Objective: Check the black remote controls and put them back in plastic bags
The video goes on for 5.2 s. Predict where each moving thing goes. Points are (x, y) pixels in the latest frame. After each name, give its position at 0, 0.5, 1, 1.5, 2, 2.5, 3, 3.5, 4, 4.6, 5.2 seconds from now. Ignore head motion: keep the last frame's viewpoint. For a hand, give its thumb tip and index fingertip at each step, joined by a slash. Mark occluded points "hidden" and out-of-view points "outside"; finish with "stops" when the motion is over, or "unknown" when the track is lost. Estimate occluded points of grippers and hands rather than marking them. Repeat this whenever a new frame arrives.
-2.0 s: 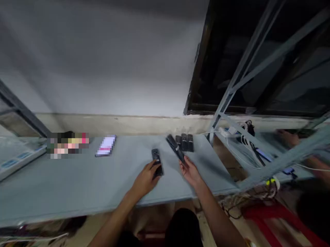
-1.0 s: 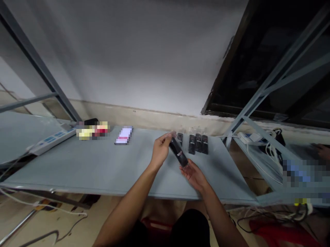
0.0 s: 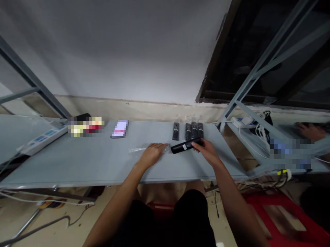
black remote control: (186, 145) (191, 139) (178, 141) (172, 147) (166, 146) (169, 147) (170, 146) (173, 152) (180, 143) (186, 147) (185, 147)
clear plastic bag: (149, 149) (148, 154) (156, 145) (156, 145) (156, 145) (156, 145) (156, 145) (156, 145) (157, 146) (152, 155) (153, 157)
left hand: (162, 152)/(168, 145) (168, 157)/(171, 147) (174, 149)/(181, 142) (168, 151)/(172, 145) (161, 150)/(166, 143) (162, 150)/(166, 144) (161, 150)/(166, 143) (167, 155)/(173, 148) (168, 156)/(168, 140) (168, 160)/(169, 147) (172, 160)/(175, 150)
right hand: (192, 143)/(193, 144) (186, 142)/(188, 137) (180, 146)/(180, 142) (178, 151)/(178, 146) (187, 149)/(186, 148) (184, 152)/(185, 143) (185, 150)/(184, 145) (180, 150)/(179, 152) (184, 148)/(183, 141) (182, 150)/(199, 139) (185, 149)/(197, 138)

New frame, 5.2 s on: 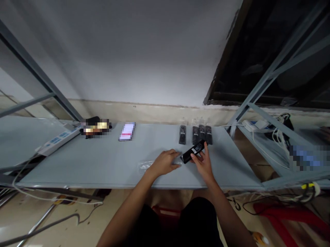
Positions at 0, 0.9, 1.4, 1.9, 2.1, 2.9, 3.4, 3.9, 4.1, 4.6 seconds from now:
black remote control: (193, 152) (186, 138) (180, 148) (173, 168) (173, 167) (173, 166) (176, 163) (176, 161) (176, 162) (167, 139)
clear plastic bag: (159, 163) (168, 151) (170, 169) (173, 166) (173, 164) (173, 164) (176, 160) (176, 160) (176, 160) (167, 139)
left hand: (179, 165)/(182, 155) (184, 147)/(184, 143) (179, 146)/(178, 150) (181, 142)/(180, 145) (181, 141)/(179, 143) (180, 141)/(177, 141) (181, 143)/(180, 143) (177, 141)/(177, 145) (181, 149)/(178, 146) (169, 131)/(169, 129)
right hand: (193, 154)/(205, 143) (183, 141)/(194, 127) (183, 145)/(185, 135) (180, 147)/(181, 152) (184, 141)/(186, 148) (182, 147)/(180, 149) (182, 147)/(180, 144) (185, 146)/(182, 145) (185, 145)/(181, 146) (206, 140)/(204, 136)

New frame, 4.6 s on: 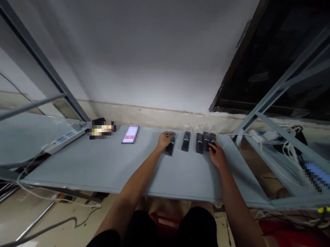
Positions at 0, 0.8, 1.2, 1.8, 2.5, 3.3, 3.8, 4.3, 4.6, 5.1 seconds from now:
black remote control: (170, 144) (175, 139) stops
black remote control in plastic bag: (199, 143) (189, 145) stops
black remote control: (206, 141) (196, 142) stops
black remote control: (213, 141) (203, 143) (203, 159) (183, 152) (189, 167) (204, 166) (202, 158) (194, 161) (191, 164) (186, 158)
clear plastic bag: (170, 144) (175, 139) stops
clear plastic bag: (213, 141) (202, 143) (202, 158) (185, 155) (184, 163) (165, 168) (167, 169) (171, 174) stops
clear plastic bag: (206, 140) (196, 141) stops
left hand: (173, 136)/(173, 134) (177, 145)/(179, 143) (187, 160)/(187, 159) (177, 151)/(175, 144) (171, 140)/(175, 137) (173, 167)/(179, 161) (182, 171)/(185, 165) (188, 167)/(196, 159) (188, 168)/(194, 161) (178, 160)/(183, 153)
right hand: (210, 147)/(208, 143) (204, 153)/(203, 153) (199, 162)/(197, 161) (204, 167)/(203, 161) (199, 168)/(195, 166) (209, 167)/(208, 164) (199, 166)/(199, 161) (196, 166)/(197, 159) (196, 168)/(193, 161) (198, 163)/(199, 158)

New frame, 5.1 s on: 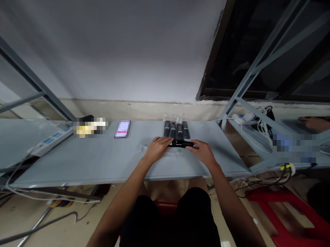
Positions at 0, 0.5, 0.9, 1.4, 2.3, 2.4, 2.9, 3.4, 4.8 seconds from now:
black remote control: (176, 143) (172, 143) (172, 144) (173, 144) (175, 148) (176, 150) (183, 154) (189, 148) (180, 145)
clear plastic bag: (160, 151) (160, 151) (160, 151) (160, 151) (160, 151) (160, 151) (160, 151) (159, 153) (169, 166)
left hand: (170, 147)/(174, 140) (164, 146)/(168, 139) (164, 147)/(168, 140) (164, 147)/(168, 140) (172, 152)/(178, 145) (173, 154)/(180, 146) (180, 159)/(187, 148) (175, 162)/(179, 151) (178, 143)/(174, 146)
right hand: (187, 146)/(188, 143) (186, 149)/(183, 146) (186, 149)/(187, 141) (187, 150)/(186, 143) (188, 146)/(184, 144) (187, 147)/(185, 147) (184, 158)/(182, 147) (185, 151)/(193, 138) (182, 144)/(187, 129)

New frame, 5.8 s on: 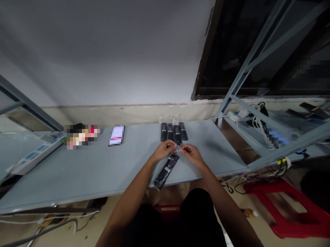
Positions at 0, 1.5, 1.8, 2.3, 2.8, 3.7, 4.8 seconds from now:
black remote control: (183, 131) (183, 131) (183, 131) (183, 131) (183, 131) (183, 131) (179, 141)
black remote control: (166, 171) (175, 167) (175, 168) (180, 166) (180, 164) (194, 134) (193, 131)
clear plastic bag: (167, 169) (175, 165) (175, 166) (180, 165) (180, 163) (194, 134) (193, 131)
clear plastic bag: (183, 130) (183, 130) (183, 130) (183, 130) (183, 130) (183, 130) (179, 141)
left hand: (177, 146)/(175, 146) (178, 147)/(176, 149) (177, 147)/(179, 147) (180, 151)/(177, 148) (178, 149)/(177, 146) (177, 145)/(176, 145) (177, 143)/(176, 139)
right hand: (180, 149)/(181, 151) (181, 150)/(178, 149) (184, 150)/(180, 147) (180, 153)/(181, 150) (180, 153)/(180, 148) (191, 127)/(192, 126) (176, 151)/(173, 148)

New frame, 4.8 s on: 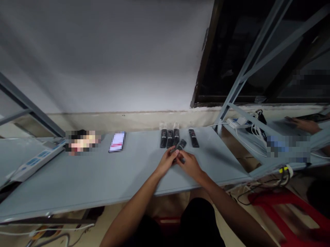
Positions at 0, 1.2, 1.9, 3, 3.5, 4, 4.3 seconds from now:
black remote control: (179, 148) (180, 163) (189, 162) (177, 160) (170, 155) stops
clear plastic bag: (179, 148) (169, 153) (152, 161) (162, 168) stops
left hand: (178, 150)/(176, 147) (158, 141)/(161, 139) (164, 166)/(169, 158) (174, 164)/(180, 156) (163, 159)/(167, 151) (158, 159)/(163, 151) (159, 160)/(164, 151)
right hand: (177, 158)/(174, 156) (186, 165)/(184, 161) (194, 166)/(194, 164) (180, 163)/(177, 159) (178, 158)/(179, 156) (180, 159)/(181, 151) (181, 159)/(181, 150)

